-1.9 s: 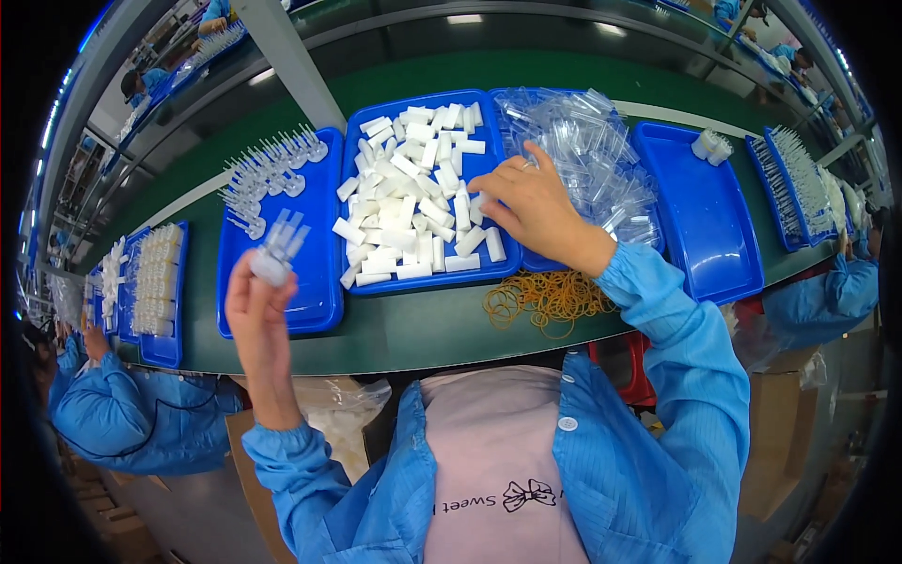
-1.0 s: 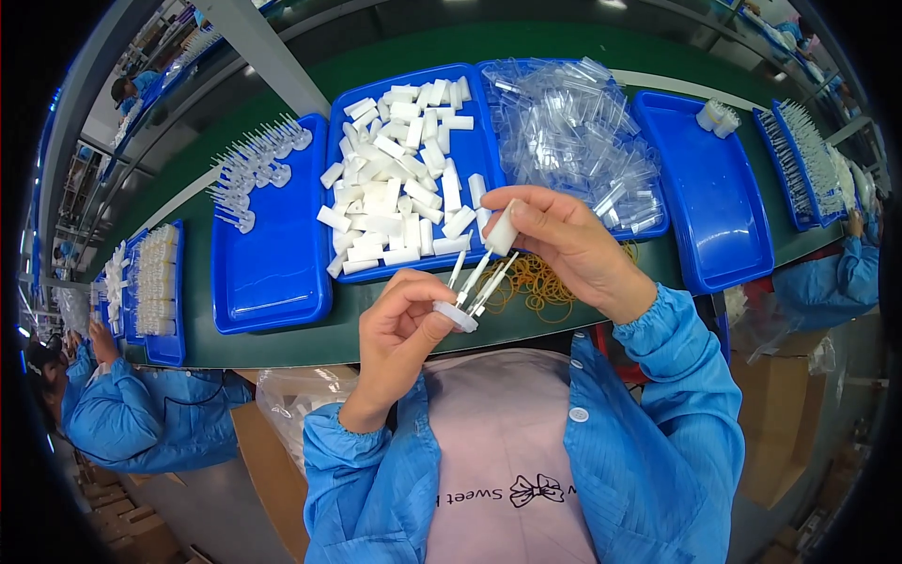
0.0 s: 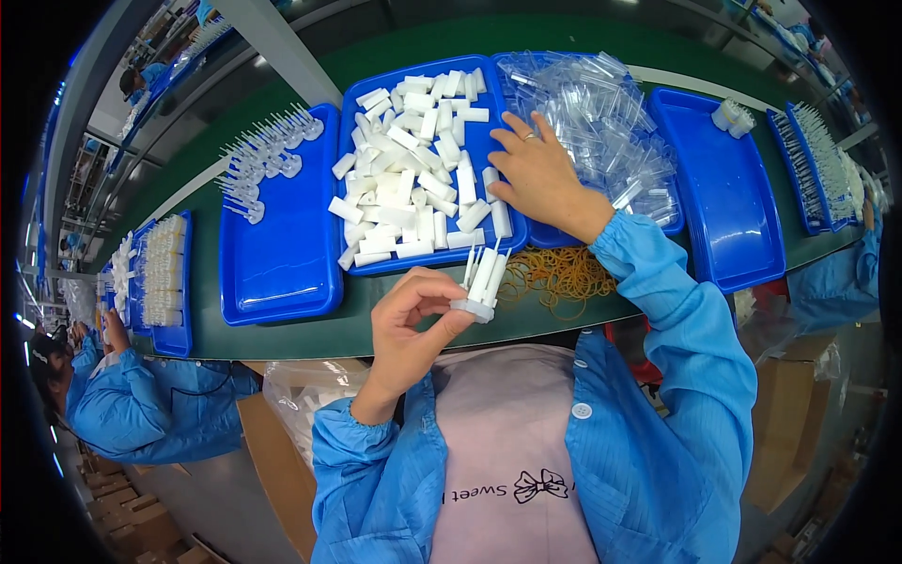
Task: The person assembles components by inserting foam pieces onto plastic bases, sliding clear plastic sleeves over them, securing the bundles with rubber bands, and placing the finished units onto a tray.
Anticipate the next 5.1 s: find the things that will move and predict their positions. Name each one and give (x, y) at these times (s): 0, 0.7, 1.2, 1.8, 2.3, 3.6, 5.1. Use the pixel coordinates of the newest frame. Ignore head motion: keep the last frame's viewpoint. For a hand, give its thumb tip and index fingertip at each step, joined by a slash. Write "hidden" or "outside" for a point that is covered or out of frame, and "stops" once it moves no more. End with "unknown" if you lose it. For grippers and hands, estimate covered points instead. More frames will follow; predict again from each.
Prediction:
plastic base with prongs: (474, 307) (457, 289) (467, 296) (433, 285) (457, 310) (454, 309) (467, 316)
white foam piece: (485, 276) (473, 262) (489, 272) hidden hidden hidden hidden
white foam piece: (490, 182) (477, 190) (473, 258) hidden hidden hidden hidden
left hand: (468, 316)/(461, 292) (446, 294)/(446, 276) (458, 310)/(468, 291) (425, 290)/(421, 269) (445, 311)/(452, 296) (450, 318)/(441, 297) (454, 326)/(468, 312)
right hand: (498, 186)/(496, 162) (481, 167)/(470, 174) (465, 236)/(481, 240) (506, 248)/(498, 223) (520, 193)/(510, 203) (476, 240)/(477, 226) (497, 226)/(484, 223)

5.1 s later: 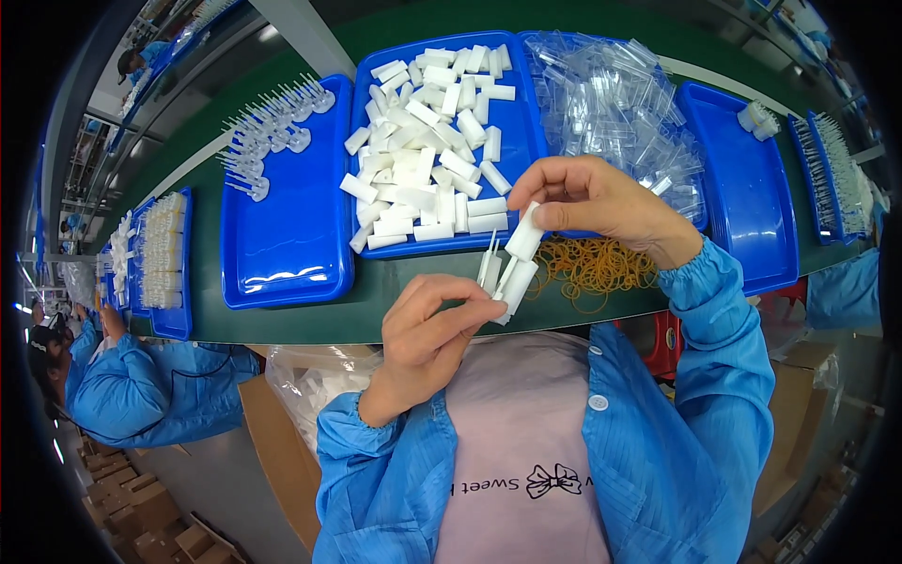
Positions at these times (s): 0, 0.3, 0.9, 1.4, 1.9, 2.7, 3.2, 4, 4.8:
plastic base with prongs: (492, 309) (492, 311) (473, 289) (477, 299) (492, 313) (492, 314) (487, 303) (514, 312) (489, 290)
white foam piece: (526, 233) (518, 255) hidden hidden hidden hidden hidden hidden hidden
white foam piece: (495, 178) (495, 178) (492, 176) (488, 186) (501, 243) hidden hidden hidden hidden
clear plastic sleeve: hidden hidden hidden hidden hidden hidden hidden (575, 248) (553, 271)
left hand: (477, 318)/(495, 305) (473, 327)/(495, 306) (459, 293)/(455, 274) (461, 302)/(465, 286) (473, 321)/(483, 301) (512, 327)/(475, 248) (487, 309)/(466, 245) (513, 325)/(496, 265) (495, 304)/(491, 276)
right hand: (531, 216)/(515, 210) (527, 246)/(518, 232) (499, 194)/(493, 178) (513, 185)/(507, 172) (515, 224)/(501, 204) (530, 291)/(527, 280) (610, 189)/(616, 174) (553, 252)/(563, 225) (554, 293)/(563, 246)

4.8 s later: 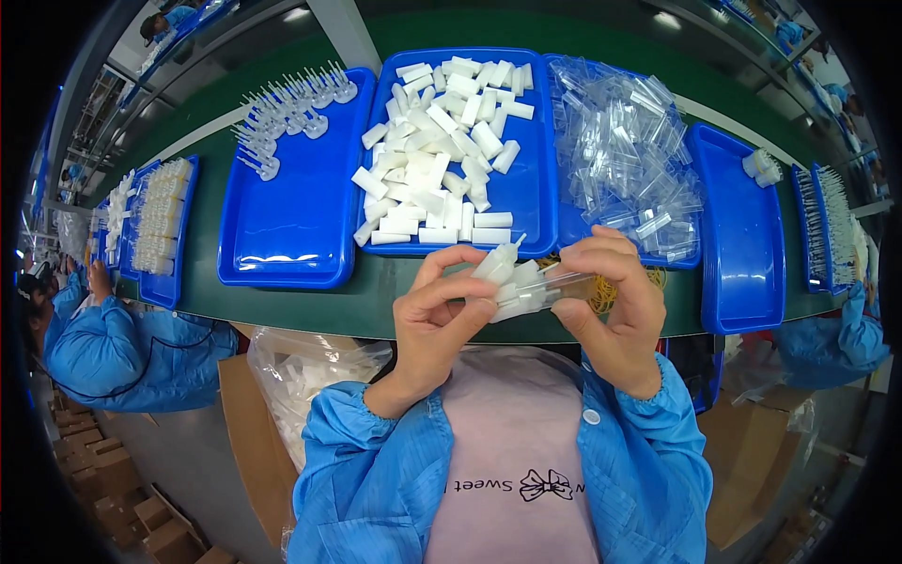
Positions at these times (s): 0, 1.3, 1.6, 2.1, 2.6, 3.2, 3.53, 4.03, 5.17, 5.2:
plastic base with prongs: (486, 298) (475, 301) (473, 295) (516, 315) (529, 309) (528, 301) (525, 298) (522, 298) (528, 323) (529, 323)
clear plastic sleeve: (552, 286) (547, 294) (544, 279) (566, 263) (547, 274) (541, 271) (536, 269) (531, 267) (537, 283) (538, 283)
left hand: (491, 312)/(490, 284) (500, 321)/(498, 289) (501, 312)/(499, 285) (512, 283)/(538, 265) (525, 283)/(543, 256) (512, 271)/(533, 251) (511, 269)/(530, 249) (506, 268)/(528, 248) (513, 285)/(542, 270) (514, 285)/(543, 270)
right hand: (550, 308)/(565, 264) (542, 315)/(559, 273) (544, 293)/(554, 257) (576, 269)/(574, 224) (530, 320)/(549, 215) (528, 309)/(549, 223) (527, 307)/(535, 230) (547, 280)/(561, 205) (532, 336)/(546, 247) (533, 335)/(546, 248)

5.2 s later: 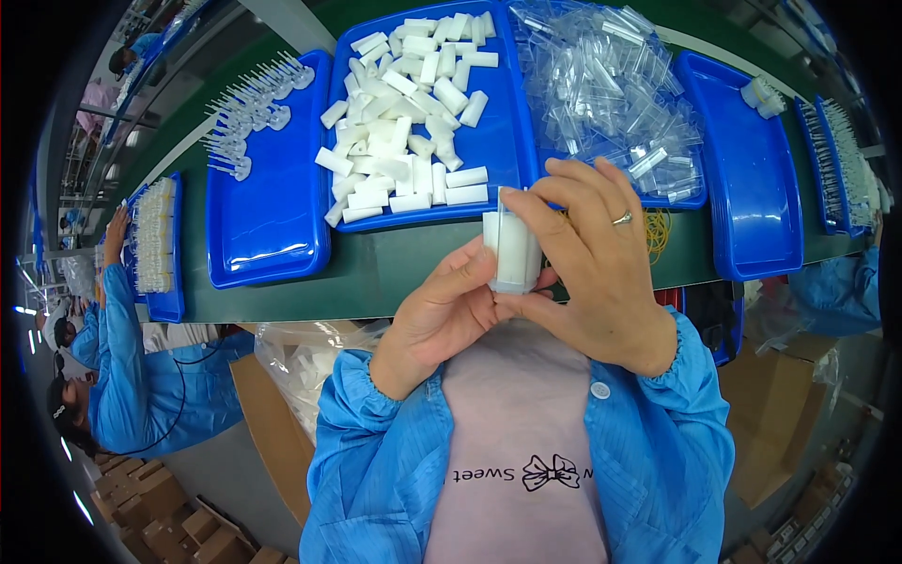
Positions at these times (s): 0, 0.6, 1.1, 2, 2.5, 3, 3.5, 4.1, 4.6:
plastic base with prongs: (512, 285) (490, 277) (469, 270) (468, 280) (478, 297) (477, 290) (483, 287) (488, 284) (530, 302)
clear plastic sleeve: hidden hidden hidden (578, 132) (570, 245) (559, 262) (557, 263) (548, 272) (558, 252)
left hand: (485, 245)/(524, 224) (473, 251)/(497, 214) (460, 256)/(451, 209) (474, 285)/(450, 220) (488, 316)/(457, 228) (494, 308)/(484, 266) (500, 305)/(497, 268) (505, 304)/(503, 269) (527, 277)/(546, 245)
right hand: (518, 297)/(512, 199) (588, 195)/(589, 135) (574, 164)/(580, 137) (595, 145)/(577, 118) (562, 272)/(553, 205) (555, 289)/(547, 242) (554, 288)/(546, 240) (561, 279)/(566, 249) (578, 259)/(575, 208)

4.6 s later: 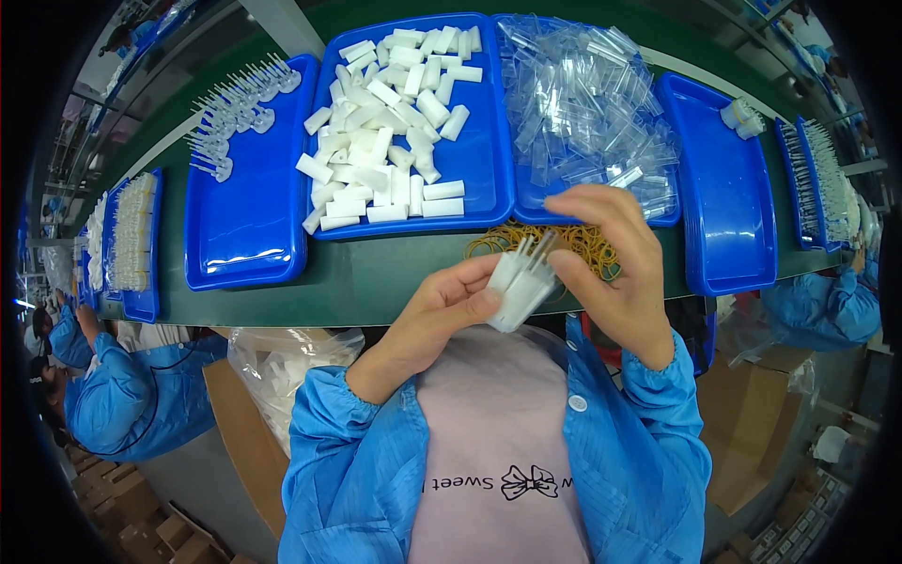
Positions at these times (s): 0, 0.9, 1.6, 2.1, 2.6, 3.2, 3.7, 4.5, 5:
plastic base with prongs: (503, 316) (509, 304) (491, 294) (478, 281) (477, 283) (477, 286) (480, 287) (483, 293) (507, 297)
clear plastic sleeve: (533, 268) (513, 271) hidden hidden hidden hidden hidden hidden hidden
clear plastic sleeve: hidden hidden hidden (561, 171) (546, 235) (544, 248) (538, 258) (537, 246) (514, 236)
left hand: (501, 291)/(521, 260) (493, 278)/(513, 246) (486, 274)/(488, 227) (486, 286)/(468, 218) (492, 303)/(479, 237) (496, 307)/(489, 253) (494, 306)/(496, 262) (481, 278)/(487, 218) (494, 276)/(518, 242)
right hand: (552, 275)/(551, 226) (503, 315)/(485, 235) (563, 188)/(551, 165) (587, 178)/(576, 137) (579, 238)/(555, 198) (576, 254)/(556, 214) (574, 263)/(549, 224) (571, 255)/(546, 218) (512, 318)/(511, 185)

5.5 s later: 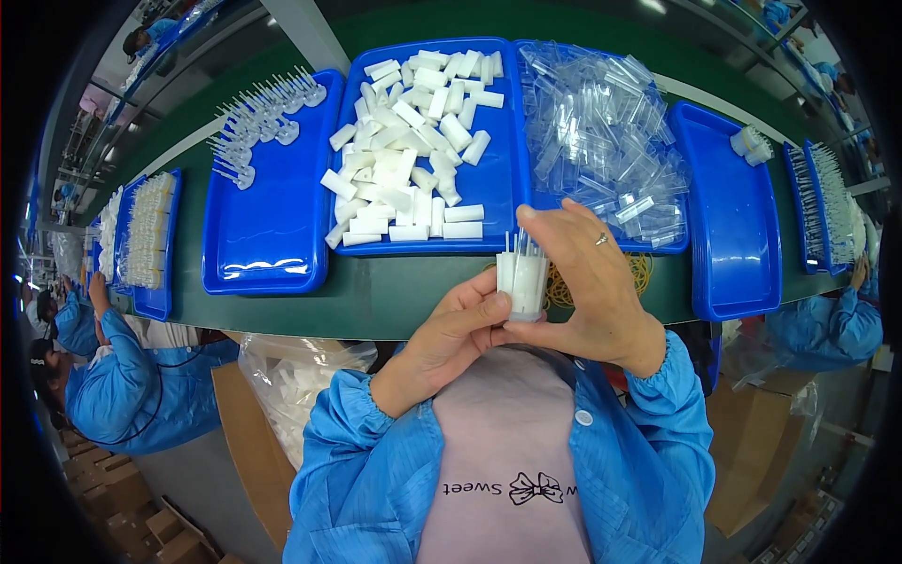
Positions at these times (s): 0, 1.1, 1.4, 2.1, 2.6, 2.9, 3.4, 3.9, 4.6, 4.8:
plastic base with prongs: (521, 313) (482, 298) (473, 291) (478, 302) (495, 315) (488, 312) (493, 316) (489, 312) (506, 311) (515, 322)
clear plastic sleeve: hidden hidden hidden (588, 209) (567, 250) (551, 265) (553, 268) (553, 295) (518, 275) (518, 282)
left hand: (507, 293)/(532, 268) (477, 280)/(483, 238) (477, 289)/(458, 226) (492, 322)/(477, 258) (504, 341)/(494, 274) (501, 337)/(489, 273) (505, 341)/(505, 286) (511, 339)/(486, 248) (522, 317)/(495, 231) (535, 332)/(523, 256)
right hand: (517, 320)/(520, 215) (582, 234)/(574, 218) (574, 226)/(575, 219) (590, 217)/(584, 188) (594, 253)/(580, 211) (570, 267)/(560, 231) (568, 277)/(564, 239) (572, 306)/(569, 272) (525, 327)/(524, 237) (515, 320)/(511, 235)

